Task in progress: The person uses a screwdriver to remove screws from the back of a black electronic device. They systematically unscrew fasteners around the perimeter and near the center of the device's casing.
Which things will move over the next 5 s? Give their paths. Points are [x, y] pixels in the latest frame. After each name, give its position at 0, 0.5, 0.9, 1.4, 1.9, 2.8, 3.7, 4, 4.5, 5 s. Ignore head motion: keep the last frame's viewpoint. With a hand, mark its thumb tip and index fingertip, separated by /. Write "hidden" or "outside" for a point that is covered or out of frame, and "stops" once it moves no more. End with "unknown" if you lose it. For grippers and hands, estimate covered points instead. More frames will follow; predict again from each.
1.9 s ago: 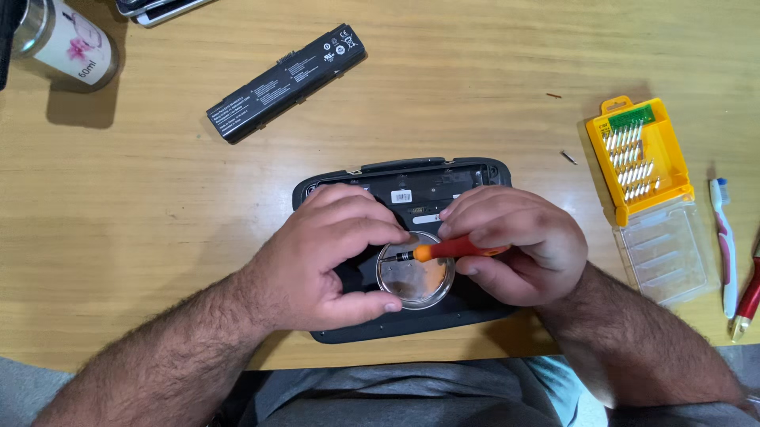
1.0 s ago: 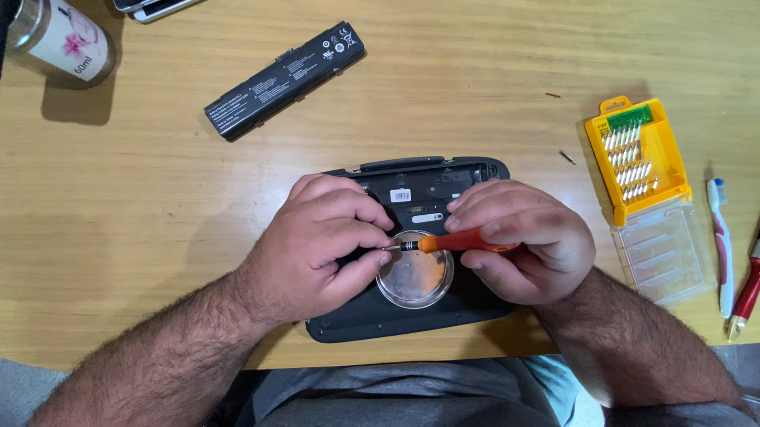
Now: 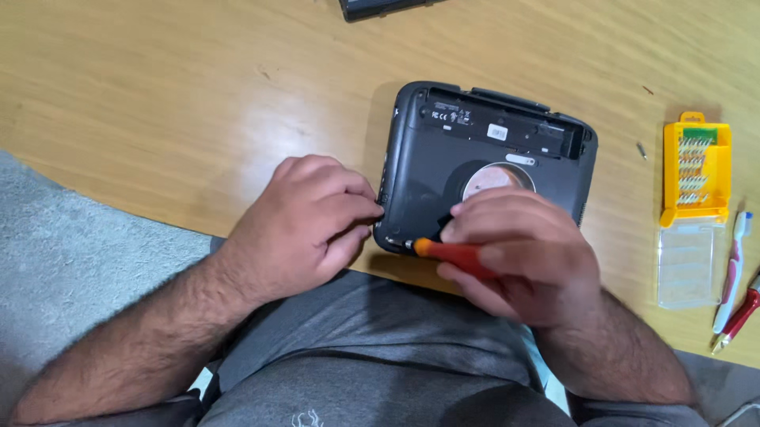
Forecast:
red and orange screwdriver: [449, 253] [412, 253] [396, 247] [389, 247] [388, 253] [405, 257] [399, 255] [396, 254] [402, 253] [398, 247]
left hand: [367, 234]/[379, 212] [373, 243]/[379, 222] [373, 247]/[379, 222] [373, 250]/[377, 221] [380, 254]/[384, 219] [406, 249]/[396, 239] [406, 254]/[404, 239] [407, 266]/[403, 239] [394, 245]/[409, 230] [350, 229]/[350, 218]
right hand: [437, 269]/[476, 268] [410, 268]/[421, 247] [398, 263]/[402, 247] [394, 262]/[391, 242] [382, 283]/[395, 256] [393, 276]/[417, 258] [393, 262]/[399, 253] [382, 273]/[406, 256] [387, 274]/[420, 260] [384, 276]/[412, 246]

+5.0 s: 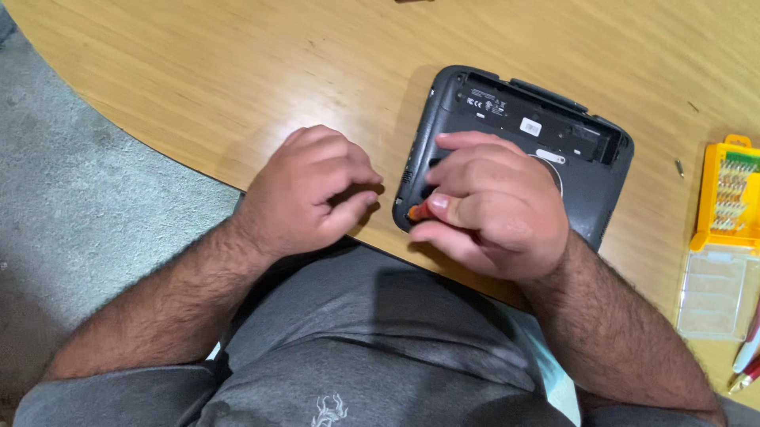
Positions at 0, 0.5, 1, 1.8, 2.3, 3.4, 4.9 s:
red and orange screwdriver: [422, 211] [418, 214] [427, 211] [599, 175] [706, 115] [598, 81] [563, 71]
left hand: [375, 196]/[377, 185] [383, 201]/[380, 190] [384, 201]/[382, 188] [429, 180]/[437, 147] [507, 20]/outside [469, 72]/[495, 73] [467, 74]/[494, 76]
right hand: [403, 239]/[437, 211] [424, 224]/[436, 227] [427, 226]/[440, 207] [625, 184]/[699, 177] [724, 128]/outside [592, 101]/[626, 72] [560, 90]/[583, 52]

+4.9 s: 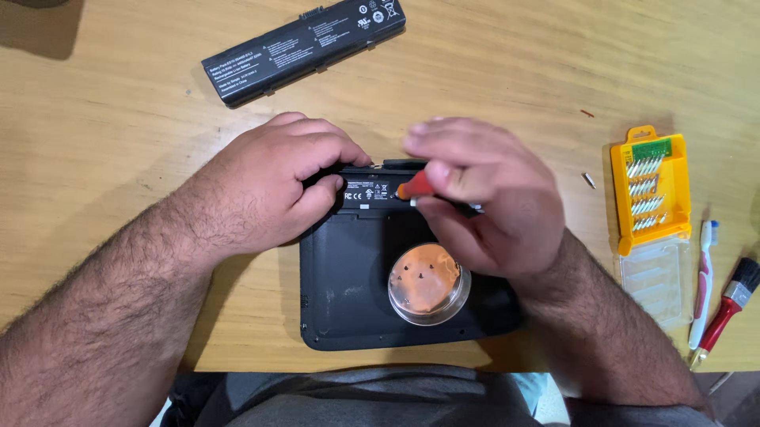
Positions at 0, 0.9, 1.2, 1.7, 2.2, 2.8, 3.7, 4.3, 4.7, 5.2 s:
red and orange screwdriver: [417, 186] [408, 196] [408, 198] [413, 200] [405, 200] [402, 199] [414, 195] [419, 190] [423, 186] [411, 191]
left hand: [334, 177]/[365, 168] [339, 179]/[367, 162] [340, 180]/[368, 161] [341, 180]/[370, 162] [341, 180]/[369, 163] [340, 182]/[370, 165] [298, 156]/[340, 152] [308, 189]/[338, 166] [315, 184]/[337, 156] [316, 184]/[340, 162]
right hand: [424, 198]/[427, 173] [430, 205]/[423, 187] [434, 210]/[419, 192] [402, 215]/[432, 196] [422, 205]/[415, 192] [419, 201]/[415, 195] [441, 204]/[429, 189] [410, 200]/[436, 182] [405, 203]/[431, 175] [391, 200]/[412, 178]

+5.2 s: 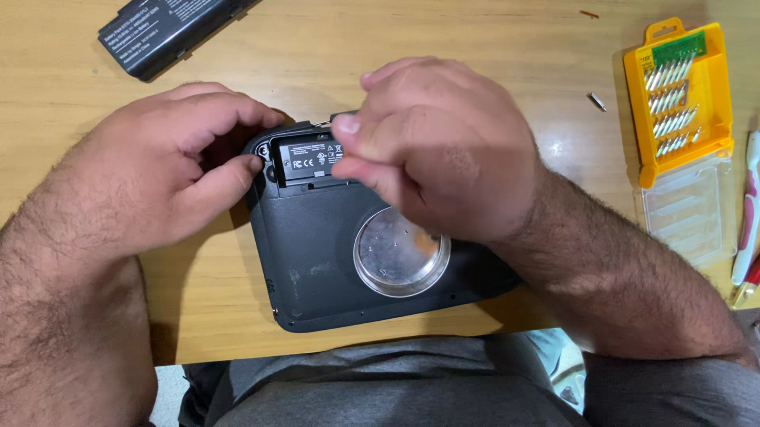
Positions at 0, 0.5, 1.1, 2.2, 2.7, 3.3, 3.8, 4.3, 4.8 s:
red and orange screwdriver: [345, 153] [333, 161] [447, 219] [441, 226] [410, 237] [446, 218] [453, 224] [456, 257] [460, 275]
left hand: [256, 159]/[281, 130] [259, 161]/[285, 127] [267, 152]/[286, 129] [332, 230]/[364, 203] [355, 255]/[372, 224] [372, 255]/[370, 244] [372, 244]/[366, 242] [368, 236]/[365, 234] [367, 242]/[367, 235]
right hand: [330, 167]/[345, 137] [340, 173]/[344, 163] [472, 231]/[481, 205] [478, 220]/[497, 203] [430, 240]/[432, 223] [495, 207]/[521, 184] [506, 222]/[532, 198] [509, 285]/[534, 268] [506, 315]/[546, 321]

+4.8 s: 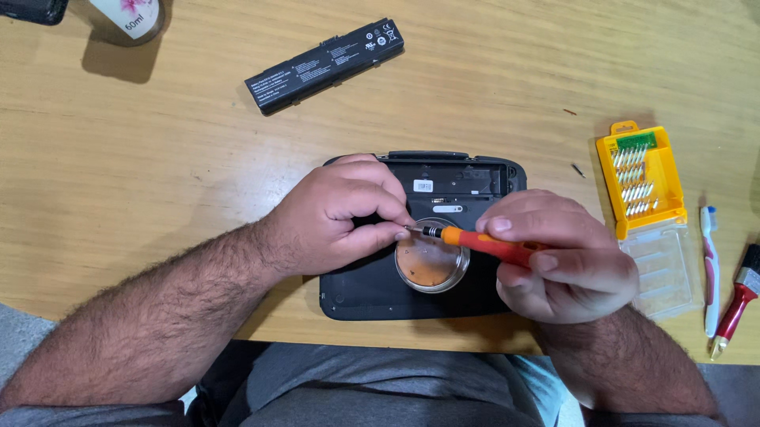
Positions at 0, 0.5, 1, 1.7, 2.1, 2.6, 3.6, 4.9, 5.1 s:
red and orange screwdriver: [480, 242] [474, 245] [458, 251] [461, 331] [428, 331] [411, 326] [393, 321] [390, 325] [393, 334]
left hand: [411, 229]/[412, 225] [413, 231]/[411, 228] [409, 231]/[406, 233] [395, 249]/[403, 217] [398, 197]/[388, 188] [401, 196]/[393, 182] [399, 202]/[393, 186] stops
right hand: [510, 274]/[536, 266] [494, 276]/[517, 262] [463, 259]/[488, 262] [472, 355]/[521, 346] [441, 344]/[464, 342] [419, 334]/[438, 329] [409, 334]/[405, 326] [397, 331]/[403, 333] [397, 334]/[401, 347]

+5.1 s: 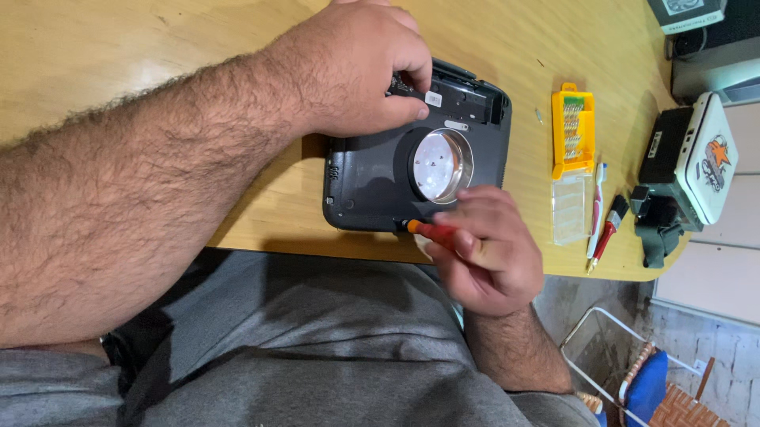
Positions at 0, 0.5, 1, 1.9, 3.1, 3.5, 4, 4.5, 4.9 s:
red and orange screwdriver: [436, 234] [441, 226] [464, 230] [529, 233] [548, 251] [557, 259] [547, 253] [530, 246] [541, 241]
left hand: [422, 114]/[416, 93] [423, 116]/[416, 95] [422, 112]/[413, 96] [445, 216]/[427, 205] [466, 221]/[464, 224] [473, 222]/[467, 227] [468, 221]/[467, 224] [448, 216]/[453, 222] [446, 219]/[468, 201]
right hand: [429, 237]/[457, 241] [432, 233]/[468, 229] [474, 238]/[508, 230] [558, 257]/[604, 251] [575, 288]/[623, 280] [575, 288]/[622, 293] [560, 280]/[610, 287] [531, 270]/[581, 273] [544, 264]/[584, 262]

